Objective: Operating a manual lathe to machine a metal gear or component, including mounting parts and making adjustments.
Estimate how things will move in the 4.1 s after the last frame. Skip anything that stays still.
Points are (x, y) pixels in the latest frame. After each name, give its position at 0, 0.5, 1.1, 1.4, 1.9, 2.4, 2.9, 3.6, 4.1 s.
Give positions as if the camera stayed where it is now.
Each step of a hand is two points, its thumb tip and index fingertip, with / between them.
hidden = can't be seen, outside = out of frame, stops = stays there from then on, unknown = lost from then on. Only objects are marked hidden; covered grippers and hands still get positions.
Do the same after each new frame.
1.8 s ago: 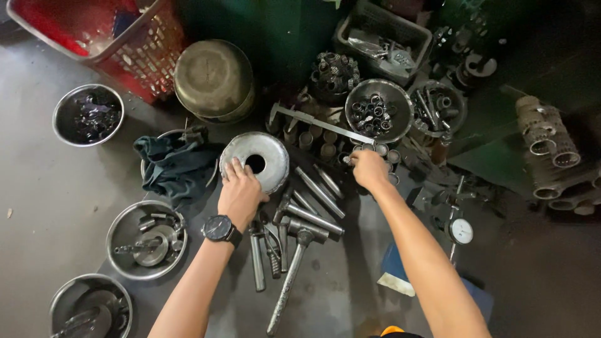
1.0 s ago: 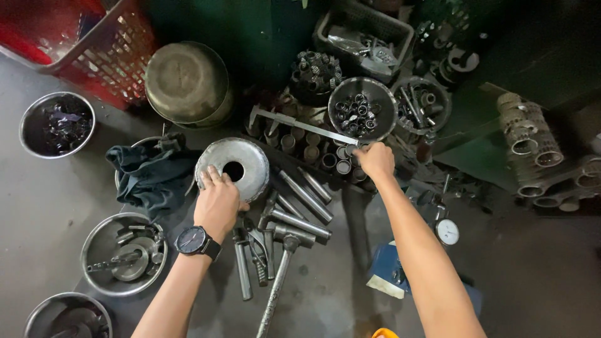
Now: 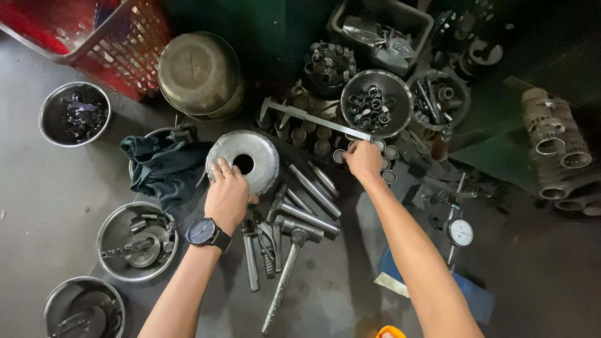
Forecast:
left hand: (256, 200)/(231, 165) (255, 195)/(230, 162) (255, 199)/(232, 166) (253, 199)/(231, 166) (256, 202)/(233, 168) (310, 263)/(299, 248) (347, 288)/(352, 279) outside outside
right hand: (343, 153)/(349, 153) (348, 167)/(351, 158) (366, 158)/(369, 152) (343, 175)/(348, 174) (343, 164)/(347, 165) (313, 254)/(313, 240) outside outside outside

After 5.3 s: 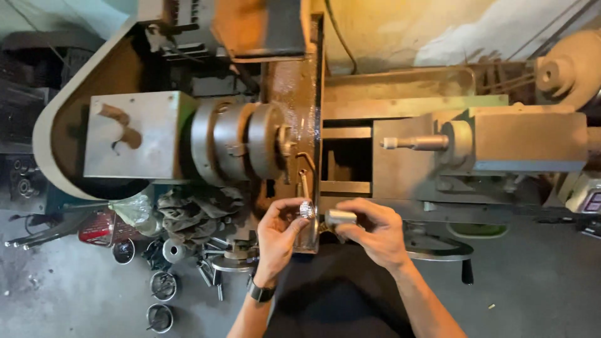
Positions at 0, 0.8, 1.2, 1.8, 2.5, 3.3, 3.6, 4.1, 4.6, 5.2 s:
smooth steel sleeve: (341, 217) (342, 181) (321, 156) (308, 143) (311, 130) stops
long steel hook wrench: (313, 183) (313, 183) (313, 183) (313, 183) (313, 183) (313, 183) (313, 183) (313, 183) (313, 183) (337, 219)
round lathe chuck: (239, 141) (239, 141) (256, 153) (256, 151) (257, 143) (259, 140) (285, 136) (304, 123) (306, 124) (302, 127)
left hand: (306, 219)/(303, 204) (265, 159)/(267, 144) (224, 130)/(230, 119) (223, 124)/(229, 114) (226, 122)/(220, 102) (223, 115)/(210, 95) (246, 114)/(234, 93) (274, 103)/(259, 80) (274, 103)/(258, 81) (275, 107)/(261, 85)
right hand: (345, 235)/(342, 215) (340, 193)/(333, 180) (320, 168)/(319, 154) (303, 159)/(306, 142) (314, 133)/(309, 123) (312, 77)/(294, 85) (347, 111)/(342, 103) (357, 227)/(365, 213) (336, 234)/(349, 229) (351, 236)/(351, 245)

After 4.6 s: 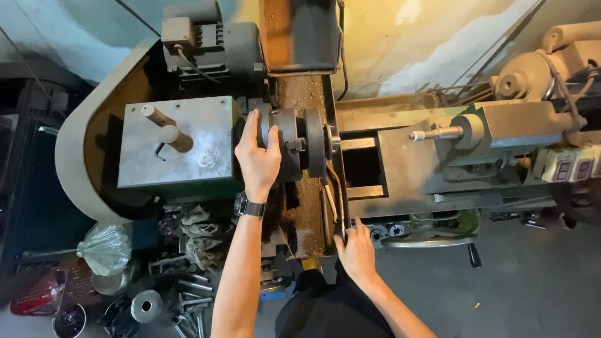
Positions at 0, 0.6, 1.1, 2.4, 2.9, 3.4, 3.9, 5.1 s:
long steel hook wrench: (340, 202) (344, 221) (322, 209) (308, 197) (314, 193) (315, 193) (349, 204) (252, 193)
round lathe chuck: (296, 143) (288, 145) (289, 138) (288, 131) (289, 127) (289, 132) (287, 128) (249, 157)
left hand: (273, 128)/(255, 110) (275, 131)/(258, 113) (344, 135)/(346, 128) (340, 130)/(334, 132) (339, 131)/(334, 132) (341, 129)/(337, 131) (348, 132)/(338, 129) (176, 137)/(125, 126)
right hand: (338, 239)/(348, 231) (352, 237)/(354, 245) (330, 218)/(312, 217) (306, 209)/(297, 205) (308, 208)/(298, 204) (310, 210)/(301, 205) (350, 241)/(344, 242) (356, 225)/(349, 227)

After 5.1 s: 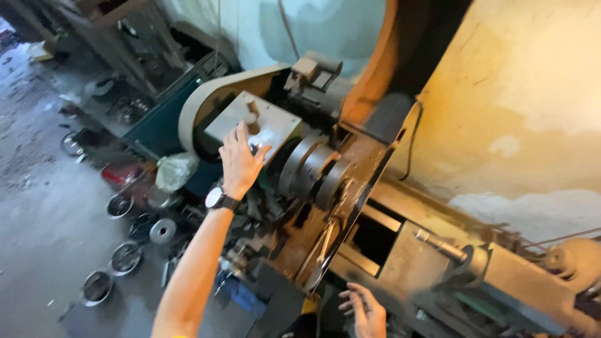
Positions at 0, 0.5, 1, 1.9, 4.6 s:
short shiny metal cylinder: (254, 148) (213, 152) stops
curved grey-green chuck guard: (404, 61) (360, 57) (315, 81) (236, 125) (268, 162)
large handwheel with black crank: outside outside outside (335, 303) (361, 325)
spindle carriage with motor and switches: (526, 286) (526, 286) (526, 286) (423, 229) (383, 204)
left hand: (267, 143)/(244, 121) (370, 11)/outside unknown
right hand: (353, 293)/(346, 291) (339, 301)/(337, 291) (328, 276)/(328, 265) (374, 332)/(377, 330) outside

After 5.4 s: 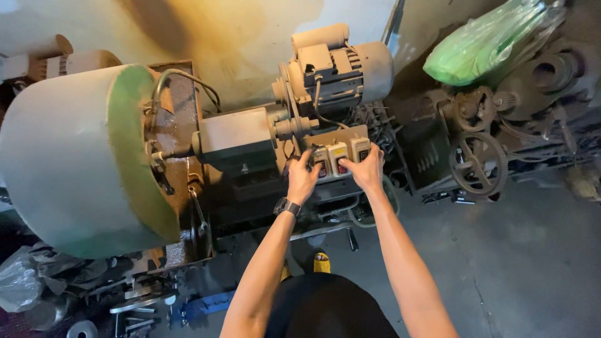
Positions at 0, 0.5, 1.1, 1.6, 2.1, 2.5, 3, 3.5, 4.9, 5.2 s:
large handwheel with black crank: (317, 230) (317, 230) (332, 226) (330, 226) (331, 225) (332, 223) (333, 224) (345, 224) stops
spindle carriage with motor and switches: (237, 136) (237, 136) (237, 136) (255, 132) (258, 129) (260, 125) (251, 132) (282, 124) (279, 125) (276, 123)
left hand: (320, 166)/(311, 150) (317, 165)/(309, 149) (308, 232)/(305, 221) (306, 240)/(303, 229) (306, 241)/(303, 230) (302, 246)/(299, 234) (303, 242)/(300, 231) (334, 238)/(332, 226) (306, 151)/(294, 124) (305, 154)/(291, 120)
right hand: (341, 162)/(367, 143) (363, 155)/(366, 146) (374, 213)/(374, 212) (364, 236)/(369, 233) (366, 237)/(371, 242) (333, 243)/(339, 248) (298, 251)/(293, 252) (378, 238)/(381, 243) (376, 238)/(381, 240) (318, 245)/(320, 250)

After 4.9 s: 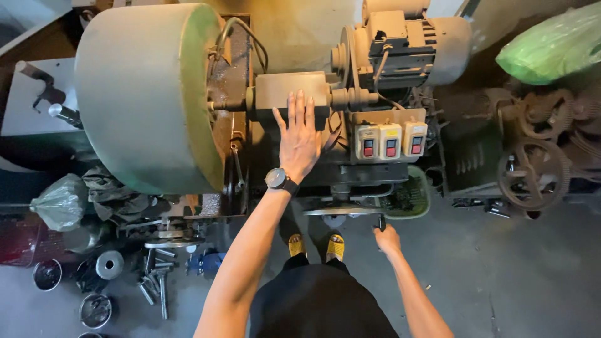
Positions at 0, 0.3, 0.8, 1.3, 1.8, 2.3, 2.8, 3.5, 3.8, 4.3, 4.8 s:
large handwheel with black crank: (344, 210) (345, 209) (341, 206) (342, 177) (342, 177) (342, 177) (342, 177) (339, 205) (342, 204) (348, 200) (346, 197)
spindle carriage with motor and switches: (291, 95) (288, 93) (287, 87) (322, 66) (322, 66) (322, 66) (322, 66) (281, 93) (294, 92) (298, 89) (298, 82)
left hand: (318, 131)/(309, 98) (316, 134)/(306, 94) (312, 133)/(306, 93) (303, 173)/(298, 158) (303, 166)/(295, 152) (302, 165)/(293, 151) (306, 166)/(299, 150) (319, 122)/(315, 88) (317, 125)/(321, 87) (319, 123)/(319, 84) (316, 121)/(319, 82)
right hand: (374, 228)/(379, 230) (314, 227)/(316, 232) (343, 229)/(343, 230) (333, 123)/(331, 118) (238, 23)/(245, 20) (238, 21)/(247, 16) (257, 22)/(260, 20) (379, 212)/(382, 219) (373, 214)/(375, 214) (326, 214)/(325, 218) (336, 213)/(333, 218)

